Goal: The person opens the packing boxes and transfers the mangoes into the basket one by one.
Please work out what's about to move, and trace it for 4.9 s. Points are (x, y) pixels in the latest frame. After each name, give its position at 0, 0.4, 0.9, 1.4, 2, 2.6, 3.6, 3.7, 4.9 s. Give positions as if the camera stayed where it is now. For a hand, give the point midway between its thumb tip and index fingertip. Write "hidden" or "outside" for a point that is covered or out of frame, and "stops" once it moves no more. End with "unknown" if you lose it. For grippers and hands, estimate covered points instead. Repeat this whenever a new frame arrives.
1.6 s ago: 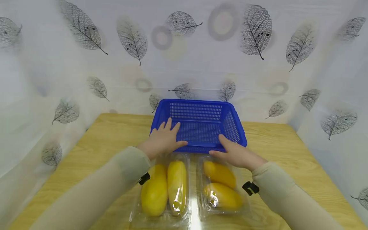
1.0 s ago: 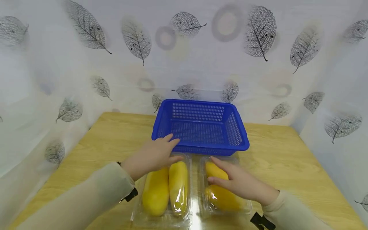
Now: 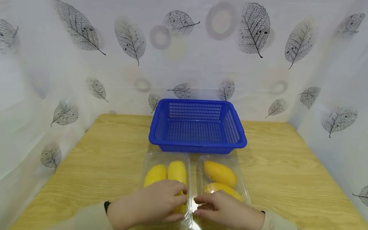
left hand: (183, 210) (184, 223) (187, 225) (187, 223) (184, 224) (183, 222) (178, 222) stops

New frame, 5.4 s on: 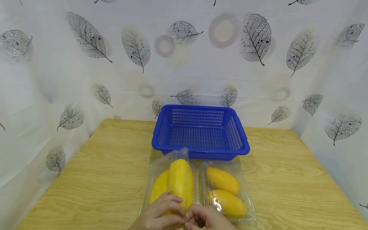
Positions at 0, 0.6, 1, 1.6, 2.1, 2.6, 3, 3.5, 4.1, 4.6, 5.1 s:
left hand: (182, 228) (182, 228) (181, 226) (182, 228) (181, 229) (182, 229) (179, 225) (183, 167) (185, 159) stops
right hand: (185, 227) (185, 227) (184, 226) (185, 228) (185, 228) (185, 228) (186, 229) outside (186, 229) (194, 212) (188, 155)

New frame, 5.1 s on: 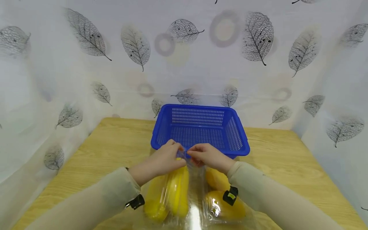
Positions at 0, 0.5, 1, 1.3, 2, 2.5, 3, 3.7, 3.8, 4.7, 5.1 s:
clear plastic clamshell box: (166, 191) (166, 191) (166, 191) (167, 191) (167, 191) (167, 191) (164, 191) (164, 191) (164, 191) (162, 191) (154, 190)
left hand: (184, 157) (183, 156) (184, 156) (184, 156) (184, 157) (185, 158) (185, 159) (183, 157) (182, 156) (158, 142) (140, 140)
right hand: (188, 155) (182, 154) (183, 155) (183, 155) (184, 156) (185, 156) (186, 156) (186, 156) (186, 156) (195, 162) (196, 163)

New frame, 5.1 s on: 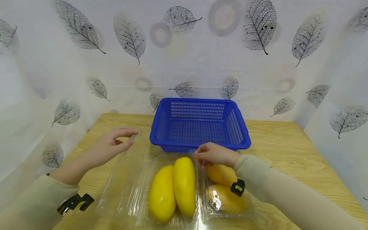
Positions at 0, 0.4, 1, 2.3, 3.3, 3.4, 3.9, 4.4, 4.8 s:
clear plastic clamshell box: (153, 187) (147, 188) (142, 187) (140, 187) (144, 190) stops
left hand: (136, 137) (118, 141) (109, 146) (105, 154) (107, 156) (108, 155) (125, 149) (155, 171) (165, 182)
right hand: (196, 159) (197, 160) (196, 160) (194, 162) (209, 154) (212, 154) (232, 144) (245, 143) (240, 140)

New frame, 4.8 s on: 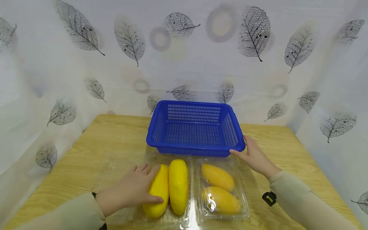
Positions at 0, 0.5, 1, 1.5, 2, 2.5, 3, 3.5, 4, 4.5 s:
large yellow mango: (156, 191) (158, 191) (161, 189) (162, 186) (163, 180) (162, 175) (163, 171) (166, 165) (169, 154) (173, 139)
left hand: (161, 183) (164, 185) (167, 185) (168, 184) (168, 179) (166, 175) (166, 171) (167, 168) (170, 156) (174, 136)

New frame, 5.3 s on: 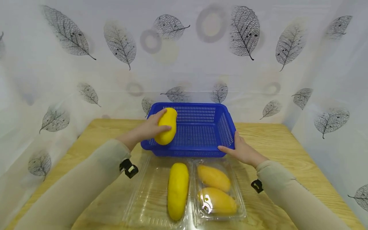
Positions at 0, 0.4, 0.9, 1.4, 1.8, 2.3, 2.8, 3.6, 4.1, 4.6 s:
left hand: (169, 118) (171, 122) (172, 126) (172, 130) stops

